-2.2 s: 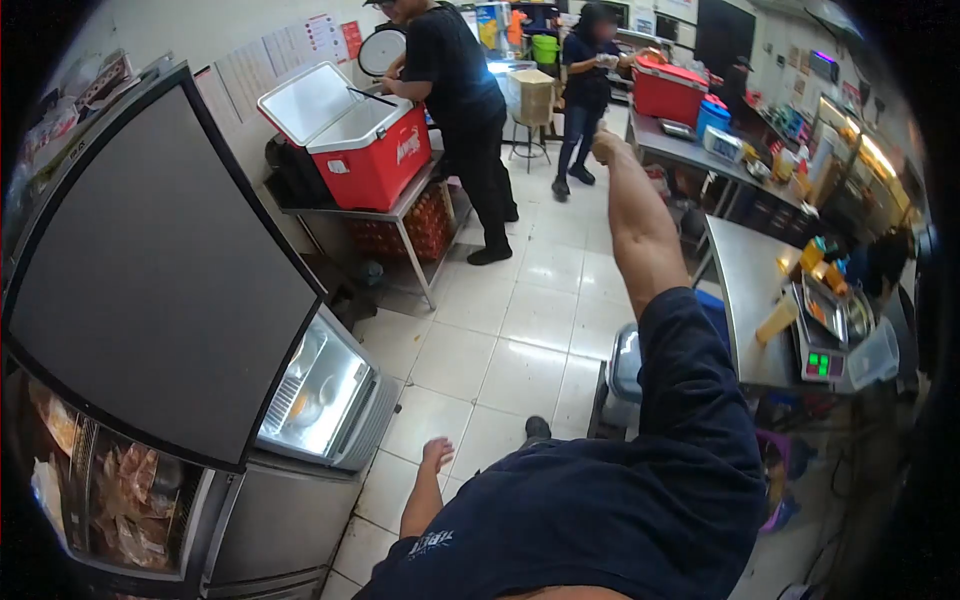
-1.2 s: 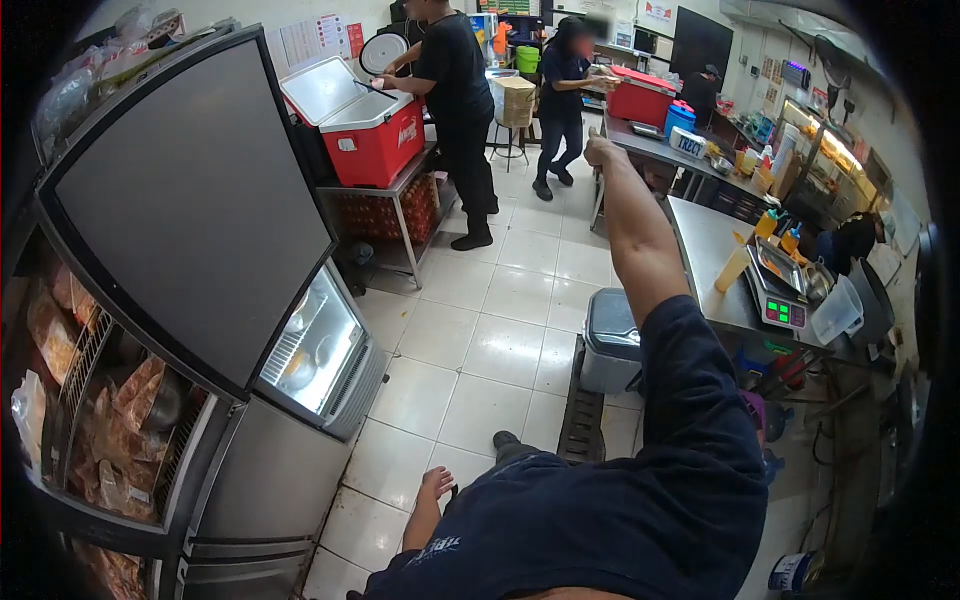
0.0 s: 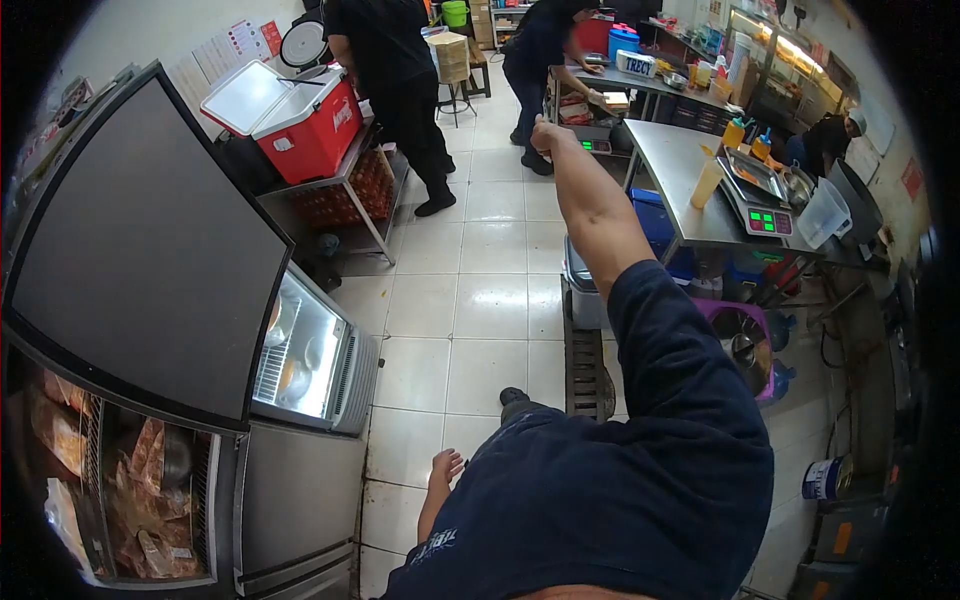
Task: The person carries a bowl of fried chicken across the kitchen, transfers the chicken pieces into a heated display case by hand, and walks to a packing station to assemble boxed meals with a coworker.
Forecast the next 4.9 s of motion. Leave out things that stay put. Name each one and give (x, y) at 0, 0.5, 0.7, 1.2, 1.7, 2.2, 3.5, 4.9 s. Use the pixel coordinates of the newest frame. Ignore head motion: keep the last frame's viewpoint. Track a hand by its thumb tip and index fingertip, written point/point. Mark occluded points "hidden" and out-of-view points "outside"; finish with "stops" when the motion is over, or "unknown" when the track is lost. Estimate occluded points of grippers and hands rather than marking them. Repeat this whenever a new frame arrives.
small white and orange takeaway box: (615, 102) (615, 102) (615, 102) (615, 102) (615, 102) (615, 102) (625, 90) (362, 109)
left hand: (451, 449)/(454, 450) (453, 448)/(455, 449) (453, 447)/(455, 448) (451, 440)/(454, 441) (462, 362)/(466, 368) (470, 254)/(469, 258) (631, 103)/(630, 113) (359, 138)/(365, 145)
right hand: (530, 138)/(539, 141) (540, 150)/(541, 148) (542, 148)/(547, 134) (535, 146)/(539, 148) (566, 303)/(567, 308) (578, 273)/(580, 276) (641, 118)/(646, 127) (364, 128)/(364, 134)

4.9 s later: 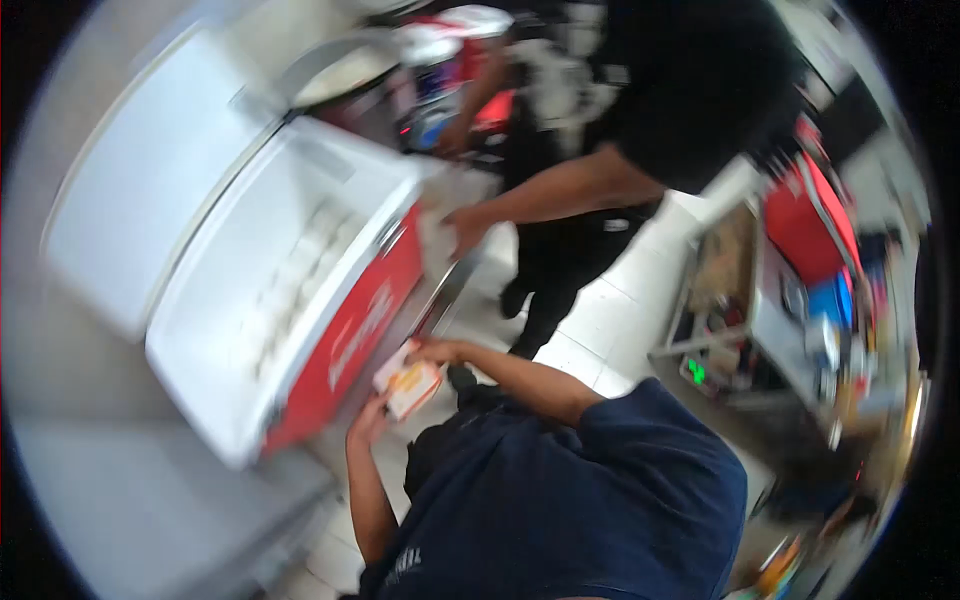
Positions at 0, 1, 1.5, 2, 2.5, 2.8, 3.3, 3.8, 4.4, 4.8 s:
small white and orange takeaway box: (410, 381) (446, 251) (447, 227) (435, 221) (437, 222) (428, 183) (431, 199) (423, 185) (433, 188) (433, 188)
left hand: (387, 391)/(397, 386) (444, 286)/(446, 281) (455, 273)/(445, 266) (455, 275)/(431, 260) (455, 277)/(439, 270) (456, 239)/(450, 221) (448, 263)/(427, 243) (438, 249)/(413, 229) (445, 267)/(439, 268) (426, 258)/(444, 264)
right hand: (406, 363)/(404, 363) (446, 251)/(445, 251) (457, 216)/(431, 212) (452, 230)/(453, 232) (459, 253)/(462, 243) (454, 235)/(452, 222) (447, 233)/(441, 221) (434, 249)/(434, 244) (428, 240)/(426, 229) (423, 244)/(418, 229)

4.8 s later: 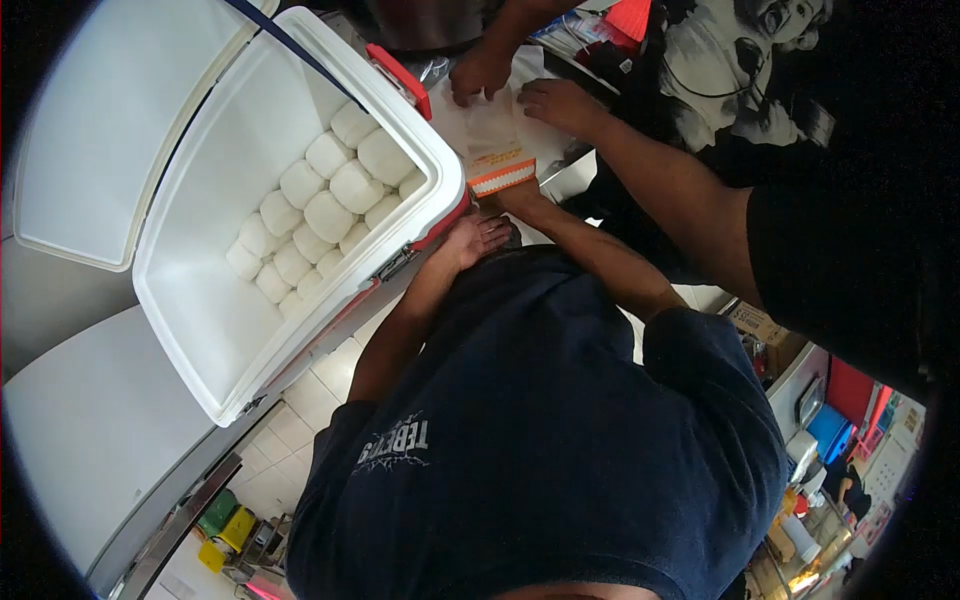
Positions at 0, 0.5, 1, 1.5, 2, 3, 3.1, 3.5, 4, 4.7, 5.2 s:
piece of fried chicken: hidden (499, 195) (497, 194) (501, 194) (510, 195) (509, 191) (516, 189) (528, 179) (555, 188) (516, 296) (488, 326)
left hand: (478, 204)/(500, 213) (477, 205)/(505, 217) (477, 204)/(504, 214) (486, 181)/(513, 195) (498, 177)/(513, 178) (493, 175)/(511, 177) (497, 174)/(513, 176) (500, 178)/(514, 177) (516, 188)/(525, 180) (532, 263)/(545, 278) (516, 305)/(510, 318)
right hand: (478, 187)/(479, 165) (495, 185)/(505, 166) (507, 192)/(506, 181) (512, 201)/(507, 190) (517, 198)/(517, 189) (506, 192)/(510, 186) (517, 193)/(518, 185) (528, 193)/(528, 182) (553, 204)/(542, 190) (512, 318)/(522, 295) (534, 320)/(518, 307)

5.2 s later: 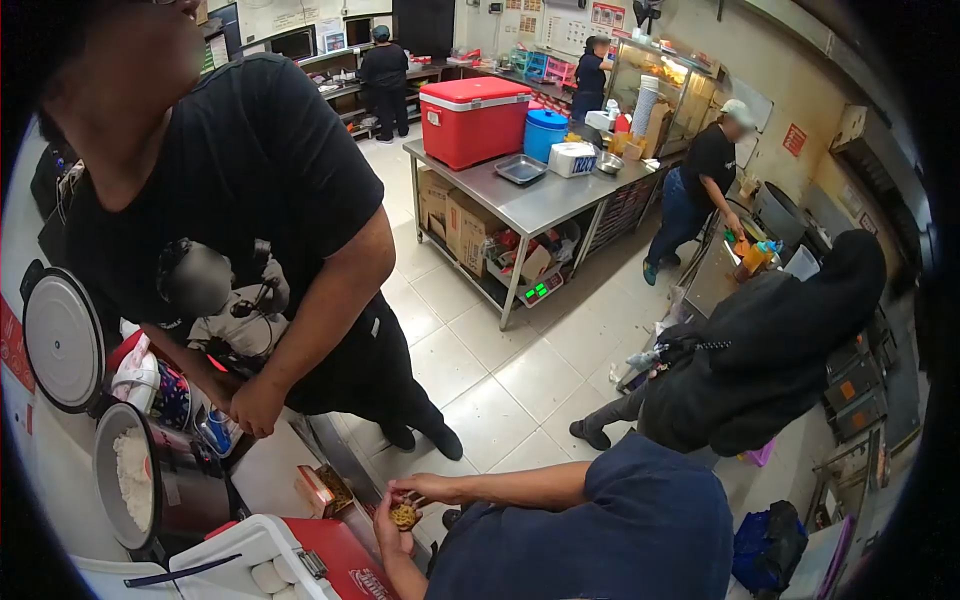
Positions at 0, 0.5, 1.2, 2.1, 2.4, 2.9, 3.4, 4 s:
piece of fried chicken: (403, 514) (398, 535) hidden hidden hidden hidden hidden hidden
left hand: (384, 494)/(396, 499) (372, 512)/(386, 522) (385, 554)/(385, 558) (738, 569)/(742, 570) (740, 591)/(743, 588) outside (816, 573)/(811, 571) (836, 513)/(831, 513)
right hand: (393, 483)/(395, 493) (397, 502)/(393, 508) (406, 556)/(404, 563) (822, 582)/(825, 557) unknown

